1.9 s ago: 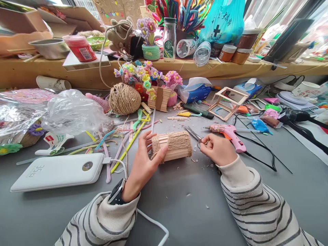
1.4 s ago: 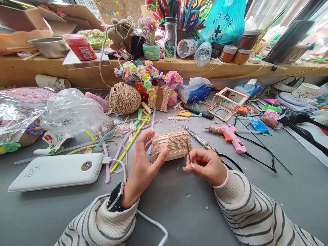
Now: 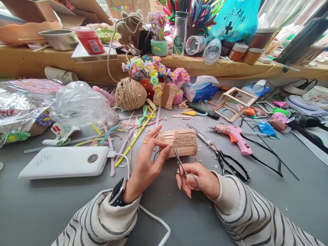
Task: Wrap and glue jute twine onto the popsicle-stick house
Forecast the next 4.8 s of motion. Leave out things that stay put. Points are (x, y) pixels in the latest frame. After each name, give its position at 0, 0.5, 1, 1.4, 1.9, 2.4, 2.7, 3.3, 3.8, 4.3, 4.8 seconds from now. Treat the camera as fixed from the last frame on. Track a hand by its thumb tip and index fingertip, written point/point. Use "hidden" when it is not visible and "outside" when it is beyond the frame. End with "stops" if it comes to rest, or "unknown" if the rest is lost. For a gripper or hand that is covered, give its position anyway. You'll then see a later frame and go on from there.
small silver scissors: (182, 167) (179, 167) (175, 166) (176, 163) (174, 164) (174, 163) (175, 162) (174, 162) (174, 162) (174, 161) (179, 166)
right hand: (186, 177)/(181, 187) (182, 174)/(177, 187) (173, 175)/(169, 183) (172, 171)/(172, 181) (161, 173)/(173, 181) (161, 172)/(176, 179) (161, 170)/(175, 180) (161, 169)/(175, 180) (162, 167)/(175, 182) (162, 166)/(175, 181) (164, 179)/(183, 183)

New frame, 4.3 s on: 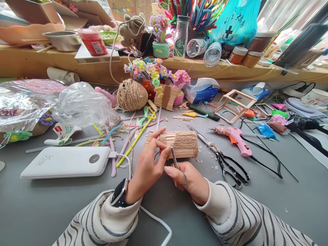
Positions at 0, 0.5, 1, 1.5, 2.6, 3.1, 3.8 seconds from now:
small silver scissors: (175, 162) (180, 167) (215, 140) (213, 140) (217, 137) stops
right hand: (164, 167)/(176, 182) (165, 179)/(184, 184) (201, 145)/(221, 151) (200, 143)/(220, 151) (202, 144)/(208, 147) (212, 136)/(209, 144) (213, 139)/(209, 145)

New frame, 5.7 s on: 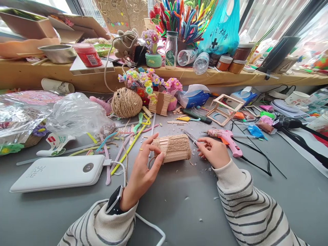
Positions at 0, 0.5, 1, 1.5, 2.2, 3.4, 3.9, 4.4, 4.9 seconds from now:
left hand: (161, 154)/(160, 156) (160, 153)/(161, 155) (159, 154)/(162, 154) (161, 153)/(161, 155) (150, 152)/(161, 152) (158, 151)/(159, 156) (165, 156)/(161, 154) (159, 154)/(158, 157) (170, 156)/(164, 151)
right hand: (196, 142)/(196, 142) (181, 154)/(180, 149) (163, 156)/(164, 154) (186, 141)/(188, 143) (164, 197)/(171, 199) (190, 146)/(193, 149) (189, 150)/(191, 152) (186, 150)/(189, 152) (184, 151)/(188, 152)

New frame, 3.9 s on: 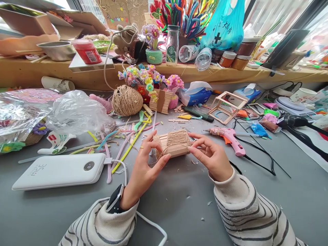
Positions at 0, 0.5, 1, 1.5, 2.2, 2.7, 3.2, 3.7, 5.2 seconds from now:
left hand: (167, 154)/(162, 152) (160, 153)/(159, 156) (171, 155)/(165, 150) (168, 152)/(166, 156) (167, 152)/(165, 156) (170, 150)/(166, 153) (168, 151)/(161, 147) (169, 151)/(161, 143) (167, 152)/(162, 141)
right hand: (190, 149)/(193, 151) (188, 149)/(190, 151) (186, 150)/(190, 151) (185, 150)/(190, 151) (185, 150)/(189, 152) (185, 150)/(189, 152) (185, 152)/(190, 142) (184, 150)/(192, 138) (183, 149)/(190, 136)

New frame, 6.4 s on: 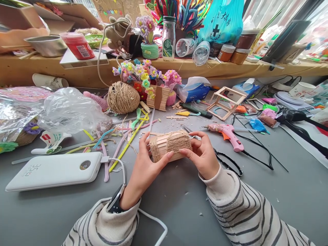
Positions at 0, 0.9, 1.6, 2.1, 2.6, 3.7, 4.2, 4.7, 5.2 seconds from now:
left hand: (170, 152)/(151, 132) (174, 162)/(144, 140) (170, 155)/(150, 132) (169, 156)/(166, 143) (167, 155)/(171, 153) (165, 154)/(165, 156) (164, 156)/(162, 159) (163, 159)/(162, 164) (164, 160)/(162, 163)
right hand: (181, 150)/(190, 136) (182, 156)/(182, 151) (180, 153)/(181, 151) (182, 149)/(181, 149) (182, 150)/(182, 148) (184, 145)/(185, 149) (188, 139)/(187, 149) (190, 137)/(188, 147) (187, 153)/(188, 151)

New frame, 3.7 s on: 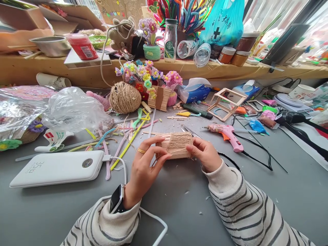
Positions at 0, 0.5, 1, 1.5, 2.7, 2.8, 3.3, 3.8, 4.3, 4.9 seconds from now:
pink hot glue gun: (227, 133) (227, 133) (227, 133) (227, 133) (225, 132) (226, 131) (221, 126) (210, 135) stops
left hand: (166, 153)/(166, 155) (165, 154)/(163, 158) (164, 158)/(162, 162) (165, 158)/(162, 161) (167, 160)/(162, 162) (167, 159)/(162, 162) stops
right hand: (185, 144)/(185, 148) (189, 138)/(187, 148) (191, 136)/(188, 147) (187, 152)/(188, 150) (219, 135)/(229, 134) (222, 135)/(229, 134) (216, 134)/(227, 128) (204, 141)/(211, 140) (203, 141)/(210, 141) (207, 141)/(210, 136)

